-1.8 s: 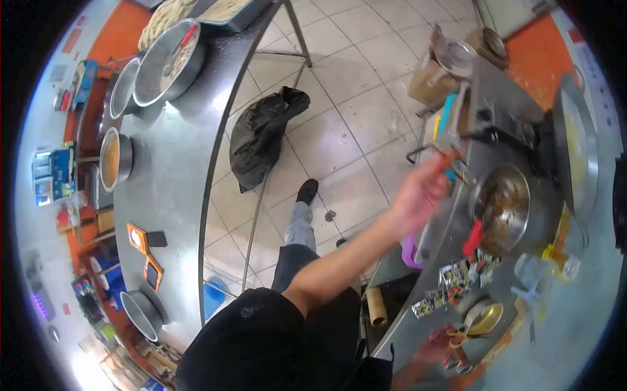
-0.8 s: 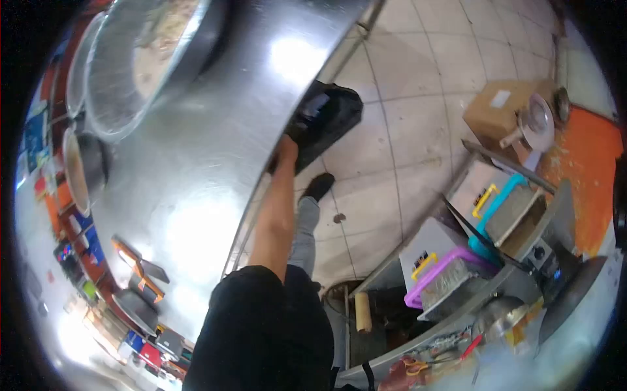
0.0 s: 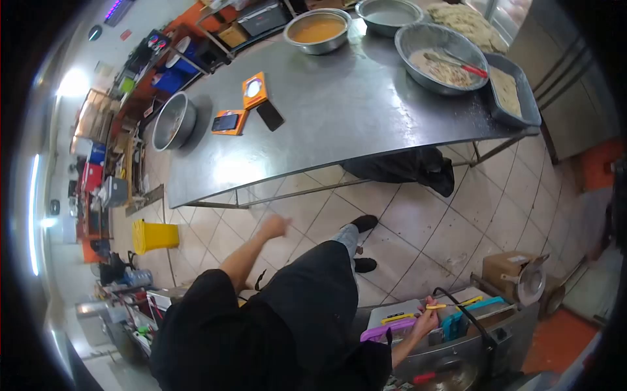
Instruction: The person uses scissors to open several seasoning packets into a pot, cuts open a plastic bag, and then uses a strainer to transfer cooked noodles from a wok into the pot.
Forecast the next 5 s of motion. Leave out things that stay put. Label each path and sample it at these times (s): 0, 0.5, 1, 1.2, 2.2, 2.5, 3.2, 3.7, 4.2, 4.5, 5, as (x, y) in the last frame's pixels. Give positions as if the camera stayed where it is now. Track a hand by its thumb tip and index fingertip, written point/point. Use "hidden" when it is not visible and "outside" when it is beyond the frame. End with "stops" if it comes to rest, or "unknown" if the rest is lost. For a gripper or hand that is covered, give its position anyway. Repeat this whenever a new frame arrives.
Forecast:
yellow-handled scissors: (441, 306) (425, 283) (394, 287) (379, 289) (379, 273) (363, 198) (395, 323) (392, 356) (416, 341) (423, 328) (440, 327)
clear plastic glove: (254, 88) (254, 88) (254, 88) (255, 88) (243, 75) (318, 93) (428, 288) (416, 358) (444, 341) (446, 325) (463, 331)
left hand: (286, 231)/(289, 221) (253, 220)/(253, 221) (253, 90)/(253, 86) (254, 93)/(253, 89) (236, 61)/(236, 61) (324, 87)/(331, 87) (420, 269)/(428, 280) (422, 343)/(422, 355) (433, 336)/(438, 333) (438, 328)/(444, 325) (465, 322)/(461, 322)
right hand: (434, 299)/(428, 296) (415, 276)/(413, 275) (386, 275)/(385, 274) (373, 277)/(372, 276) (370, 263)/(370, 263) (354, 189)/(355, 201) (378, 335)/(362, 316) (385, 360)/(371, 348) (407, 339)/(398, 332) (420, 327)/(402, 322) (426, 324)/(414, 322)

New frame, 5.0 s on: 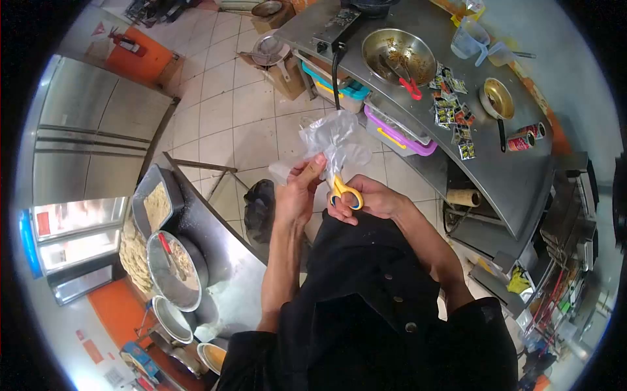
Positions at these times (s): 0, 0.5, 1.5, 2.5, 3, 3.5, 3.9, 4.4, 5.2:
yellow-handled scissors: (338, 183) (348, 193) (374, 178) (379, 166) (376, 168) (381, 162) (382, 183) (402, 180) (392, 190)
clear plastic glove: (328, 145) (294, 115) (357, 153) (349, 148) (354, 147) (335, 131) (320, 129) (361, 153) (347, 151)
left hand: (318, 156)/(324, 154) (286, 120)/(293, 121) (368, 156)/(371, 157) (350, 151)/(360, 137) (357, 160)/(361, 152) (328, 140)/(328, 131) (315, 127)/(313, 124) (358, 166)/(358, 152) (351, 145)/(356, 141)
right hand: (344, 203)/(351, 213) (362, 211)/(360, 224) (385, 192)/(365, 206) (377, 186)/(391, 181) (383, 187)/(401, 173) (386, 182)/(408, 165) (385, 207)/(390, 194) (429, 193)/(397, 217) (407, 204)/(392, 218)

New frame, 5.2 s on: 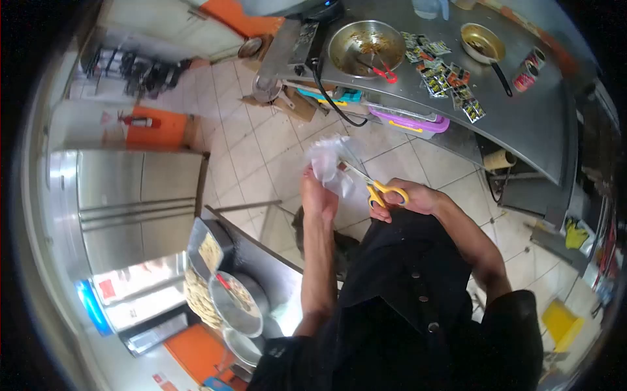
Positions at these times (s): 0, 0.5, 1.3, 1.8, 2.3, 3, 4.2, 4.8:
yellow-handled scissors: (373, 186) (448, 177) (504, 138) (522, 142) (493, 102) (469, 74) hidden hidden
clear plastic glove: (331, 162) (315, 207) (392, 82) (427, 26) stops
left hand: (325, 158)/(331, 152) (312, 202)/(317, 208) (416, 12)/(407, 14) (424, 9)/(416, 10) (427, 12)/(425, 24) (408, 107)/(404, 106) (275, 123)/(277, 125) (285, 109)/(281, 114)
right hand: (388, 196)/(387, 212) (444, 182)/(444, 189) (503, 143)/(503, 146) (519, 146)/(521, 147) (495, 107)/(500, 107) (472, 76)/(477, 77) (449, 102)/(454, 106) (371, 158)/(375, 161)

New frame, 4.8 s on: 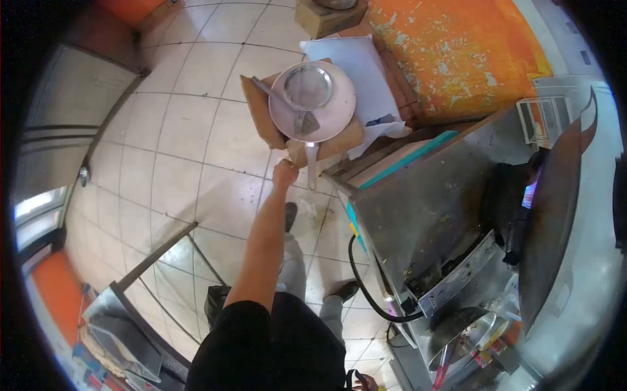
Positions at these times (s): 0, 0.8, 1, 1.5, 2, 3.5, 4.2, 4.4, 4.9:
metal mesh strainer: (308, 87) (515, 118) (607, 270) hidden (578, 340) (561, 233) (567, 204) (571, 199) (576, 201)
scoop of cooked noodles: hidden hidden hidden hidden hidden hidden (566, 225) (571, 216) (583, 204)
left hand: (294, 165)/(282, 162) outside/(326, 390) outside (321, 349)/(326, 332) (208, 271)/(206, 263) (217, 288)/(224, 293) (231, 296)/(233, 293) stops
right hand: (363, 380)/(361, 375) outside outside outside/(528, 389) outside/(545, 387) (576, 301)/(582, 291) (580, 286)/(579, 283) stops

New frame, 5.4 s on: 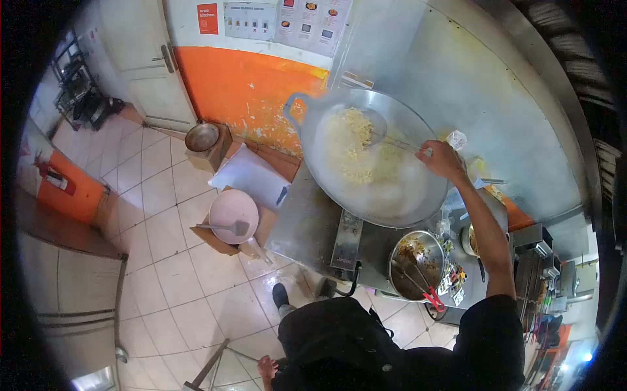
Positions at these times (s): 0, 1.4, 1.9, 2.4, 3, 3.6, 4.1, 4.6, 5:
metal mesh strainer: (362, 129) (355, 125) (377, 112) (381, 176) (355, 150) (346, 141) (379, 121) (403, 113) (416, 122)
scoop of cooked noodles: (355, 130) (338, 121) (364, 106) (370, 179) (344, 154) (334, 139) (367, 118) (391, 109) (405, 120)
left hand: (266, 352)/(267, 350) (252, 347)/(253, 345) (249, 345)/(251, 342) (258, 349)/(262, 346) (254, 343)/(260, 342) (250, 344)/(259, 341) (256, 341)/(256, 339) (244, 338)/(251, 338) (251, 341)/(257, 339)
right hand: (419, 153)/(423, 150) (422, 181)/(424, 180) (443, 162)/(444, 160) (452, 199)/(458, 191) (406, 188)/(412, 183) (401, 177)/(408, 177) (436, 178)/(440, 178) (460, 176)/(462, 176) (473, 183)/(474, 182)

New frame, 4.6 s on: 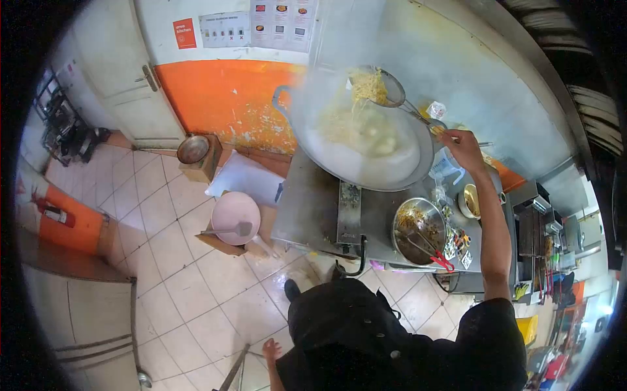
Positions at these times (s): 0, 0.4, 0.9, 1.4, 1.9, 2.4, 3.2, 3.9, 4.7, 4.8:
metal mesh strainer: (379, 87) (392, 94) (414, 50) (399, 73) (413, 71) (412, 75) (445, 123) (472, 140) (457, 105) (456, 99)
scoop of cooked noodles: (367, 86) (382, 94) (400, 47) (385, 71) (398, 65) (399, 71) (442, 123) (470, 141) (453, 107) (452, 100)
small golden pot with black handle: (469, 201) (469, 201) (469, 201) (469, 201) (469, 201) (469, 201) (469, 201) (474, 200) (492, 200) (479, 203)
left hand: (264, 336)/(271, 334) (271, 337)/(277, 335) (267, 336)/(275, 336) (267, 334)/(273, 330) (264, 334)/(266, 332) (267, 332)/(262, 328) (507, 261)/(500, 270) (480, 220)/(479, 225) (485, 241)/(478, 237) (476, 252)/(468, 247)
right hand: (440, 133)/(443, 134) (454, 138)/(455, 138) (482, 108)/(482, 109) (462, 127)/(464, 132) (471, 128)/(472, 131) (470, 132)/(470, 132) (470, 147)/(471, 142) (486, 155)/(483, 154) (489, 124)/(484, 119) (492, 120)/(486, 114)

